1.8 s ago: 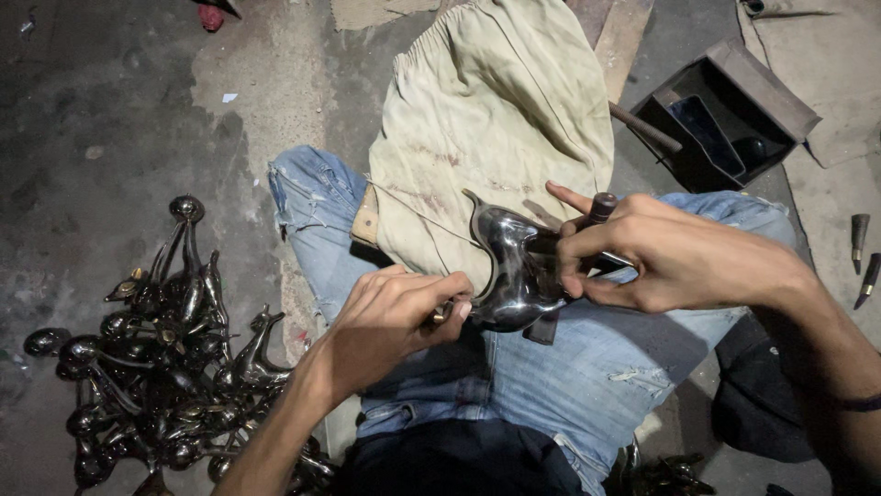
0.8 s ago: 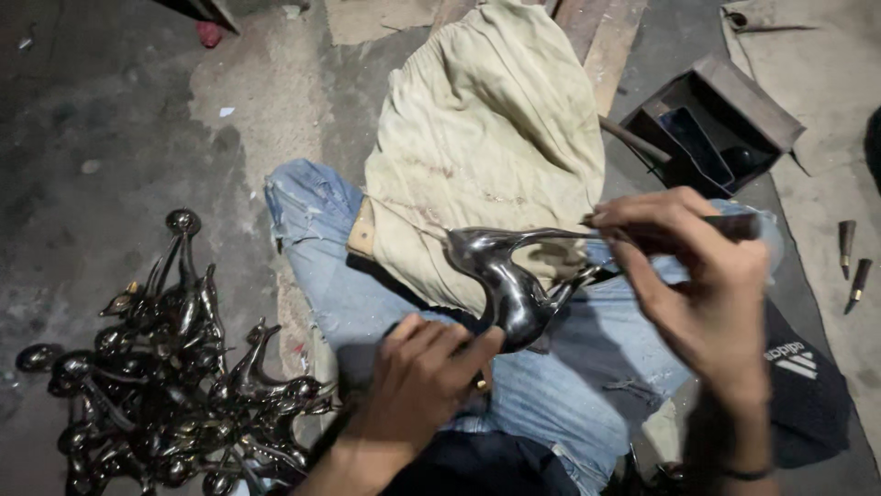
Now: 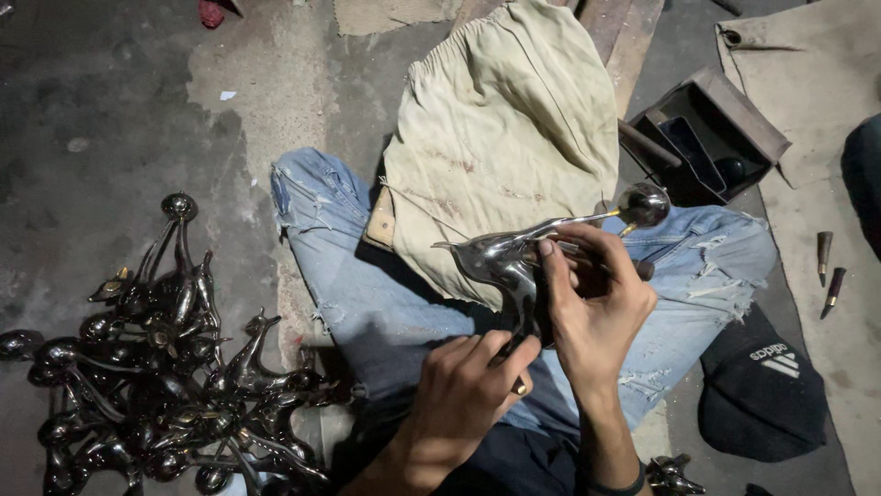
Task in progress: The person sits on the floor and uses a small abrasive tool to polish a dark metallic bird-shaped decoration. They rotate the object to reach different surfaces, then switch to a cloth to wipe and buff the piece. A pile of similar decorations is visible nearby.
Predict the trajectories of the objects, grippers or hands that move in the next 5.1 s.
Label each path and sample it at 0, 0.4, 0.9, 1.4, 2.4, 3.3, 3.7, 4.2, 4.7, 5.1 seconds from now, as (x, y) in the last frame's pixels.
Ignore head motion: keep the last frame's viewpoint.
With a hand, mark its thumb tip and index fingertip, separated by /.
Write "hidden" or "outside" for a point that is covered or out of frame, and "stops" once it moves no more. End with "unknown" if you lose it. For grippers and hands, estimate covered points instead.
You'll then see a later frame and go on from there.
wooden-handled metal hand tool: (595, 258) (592, 258) (591, 255) (592, 254) (587, 254) (582, 254) (576, 251) (577, 239) (578, 248) (585, 252)
left hand: (521, 392)/(535, 341) (521, 390)/(534, 342) (526, 381)/(534, 338) (523, 385)/(534, 340) (521, 380)/(530, 340) (507, 395)/(520, 345) (509, 393)/(519, 344) (501, 379)/(514, 344) (500, 386)/(513, 339) (502, 389)/(519, 343)
right hand: (550, 241)/(562, 229) (549, 240)/(557, 234) (549, 241)/(550, 239) (548, 240)/(551, 238) (544, 249)/(549, 244) (539, 251)/(541, 247) (539, 249)/(541, 245) (540, 250)/(544, 241) (551, 252)/(554, 236) (551, 256)/(562, 226)

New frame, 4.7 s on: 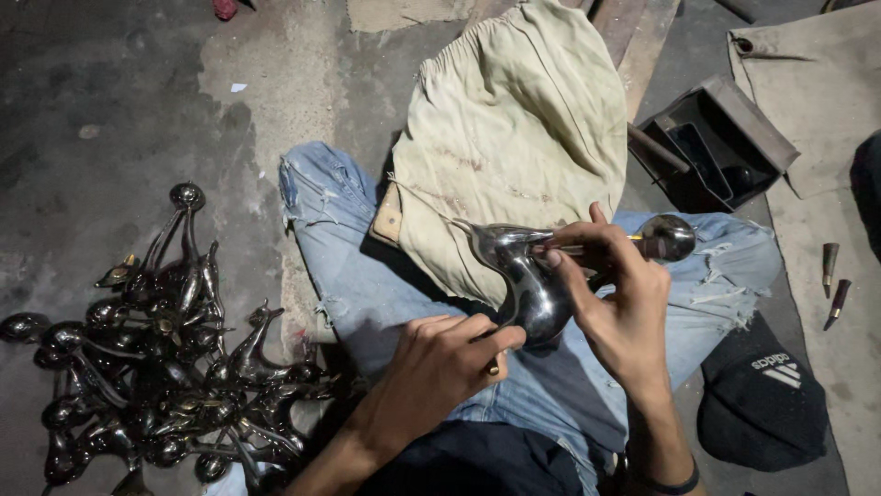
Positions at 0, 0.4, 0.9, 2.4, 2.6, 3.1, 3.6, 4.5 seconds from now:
wooden-handled metal hand tool: (585, 248) (592, 253) (590, 256) (612, 238) (613, 240) (615, 241) (636, 249) (698, 243)
left hand: (503, 383)/(517, 336) (505, 386)/(523, 341) (508, 386)/(526, 339) (510, 382)/(528, 344) (506, 380)/(527, 342) (510, 381)/(528, 341) (509, 377)/(525, 341) (505, 357)/(525, 340)
right hand: (559, 251)/(562, 236) (558, 256)/(570, 226) (556, 254)/(562, 236) (572, 258)/(568, 254) (575, 260)/(573, 259) (576, 264)/(574, 260) (589, 269)/(591, 260) (618, 293)/(645, 246)

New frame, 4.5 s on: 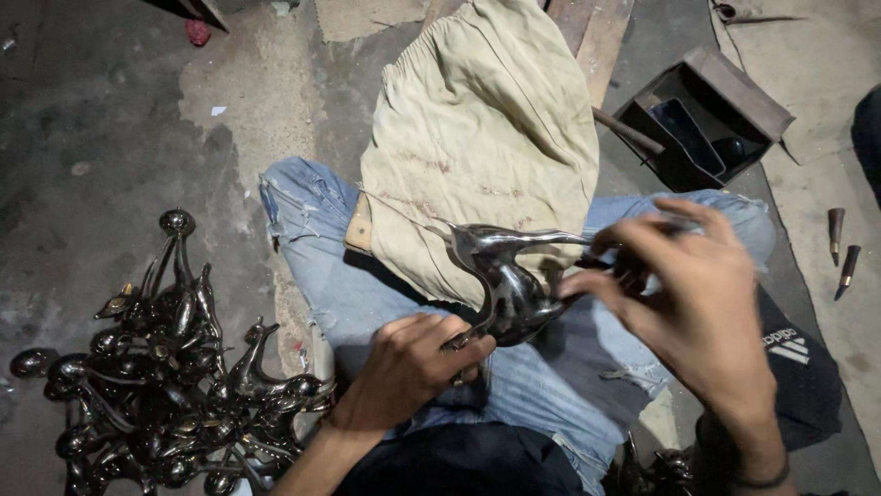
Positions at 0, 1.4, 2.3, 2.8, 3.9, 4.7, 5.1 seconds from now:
wooden-handled metal hand tool: (647, 231) (583, 244) (585, 239) (591, 243) (599, 254) (599, 254) (607, 261)
left hand: (473, 361)/(489, 343) (478, 362)/(495, 343) (479, 368)/(497, 343) (484, 362)/(497, 338) (486, 369)/(503, 332) stops
right hand: (572, 290)/(595, 239) (545, 261)/(545, 242) (552, 259)/(551, 252) (556, 264)/(554, 253) (567, 268)/(569, 246) (568, 265)/(567, 251) (574, 273)/(573, 263)

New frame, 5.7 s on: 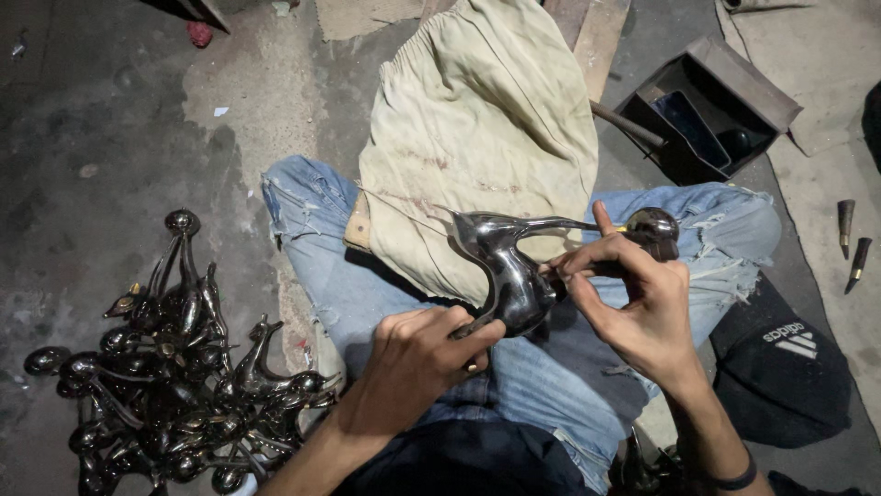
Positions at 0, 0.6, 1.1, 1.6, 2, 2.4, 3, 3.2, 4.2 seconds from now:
dark metallic animal figurine: (507, 266) (508, 268) (510, 268) (524, 272) (519, 273) (515, 274) stops
wooden-handled metal hand tool: (608, 262) (611, 266) (605, 261) (603, 257) (779, 234) (667, 292) (638, 314) stops
left hand: (483, 366)/(498, 326) (483, 363)/(498, 326) (483, 358)/(499, 322) (490, 367)/(509, 326) (493, 363)/(512, 333) (514, 364)/(523, 335) (521, 363)/(528, 332) stops
right hand: (574, 275)/(570, 268) (581, 284)/(572, 279) (579, 290)/(567, 283) (590, 309)/(561, 293) (700, 245)/(712, 234) (635, 278)/(655, 271) (590, 293)/(606, 290) (586, 289)/(600, 291) (585, 286)/(599, 307)

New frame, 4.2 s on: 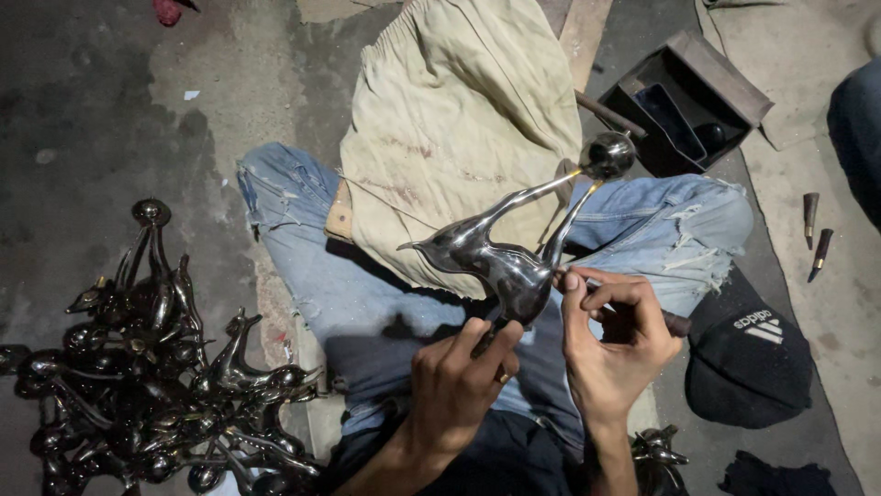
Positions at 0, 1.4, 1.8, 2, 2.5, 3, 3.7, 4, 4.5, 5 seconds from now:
dark metallic animal figurine: (498, 263) (508, 257) (503, 249) (508, 244) (516, 233) (511, 235) (505, 233) (495, 203) (494, 149) (493, 141)
wooden-handled metal hand tool: (622, 300) (631, 282) (610, 279) (613, 275) (616, 262) (616, 258) (620, 235) (623, 217) (616, 174) (613, 161)
left hand: (509, 352)/(514, 325) (513, 346)/(518, 321) (499, 325)/(501, 308) (498, 315)/(498, 302) (500, 286)/(492, 293) (490, 286)/(479, 291) (485, 235)/(488, 239) (469, 168)/(458, 169) (486, 57)/(471, 55) (486, 45)/(475, 41)
right hand: (571, 275)/(585, 296) (582, 284)/(606, 293) (571, 279)/(594, 282) (573, 272)/(596, 274) (572, 258)/(597, 265) (568, 259)/(595, 275) (579, 236)/(608, 244) (580, 216)/(603, 214) (575, 170)/(596, 168) (577, 154)/(597, 153)

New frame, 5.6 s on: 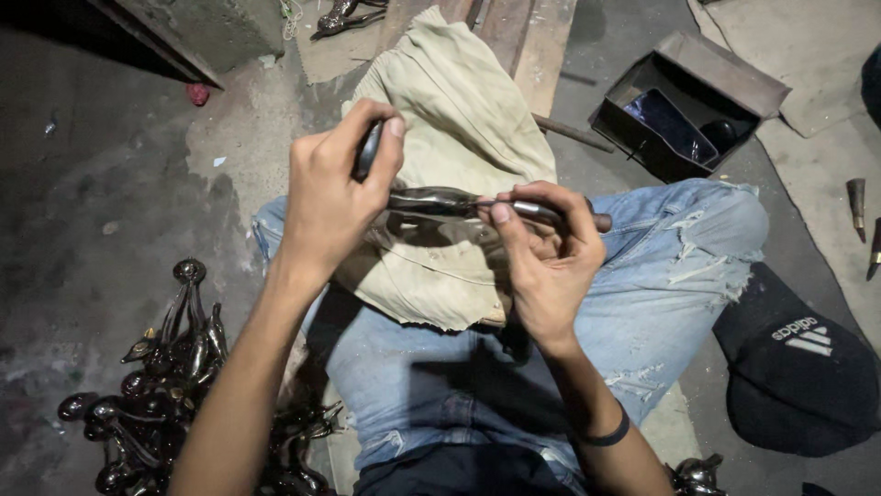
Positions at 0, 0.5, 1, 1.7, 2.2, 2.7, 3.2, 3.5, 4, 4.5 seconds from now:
dark metallic animal figurine: (427, 203) (432, 206) (432, 204) (434, 190) (428, 182) (428, 175) (423, 174) (427, 175) (409, 191) (412, 185)
wooden-handled metal hand tool: (544, 212) (550, 213) (551, 210) (551, 201) (546, 194) (543, 193) (540, 196) (545, 191) (537, 195) (533, 195)
left hand: (398, 124)/(393, 123) (402, 131)/(397, 129) (401, 124)/(397, 123) (405, 107)/(400, 105) (402, 98)/(401, 97) (398, 93)/(394, 85) (398, 91)/(395, 85) (398, 90)/(396, 84) (384, 97)/(376, 74) (383, 104)/(382, 60)
right hand: (502, 211)/(520, 190) (503, 212)/(518, 195) (504, 210)/(513, 205) (506, 198)/(515, 193) (502, 190)/(512, 186) (499, 189)/(509, 186) (493, 193)/(504, 190) (501, 193)/(510, 184) (496, 194)/(511, 175) (491, 187)/(501, 178)

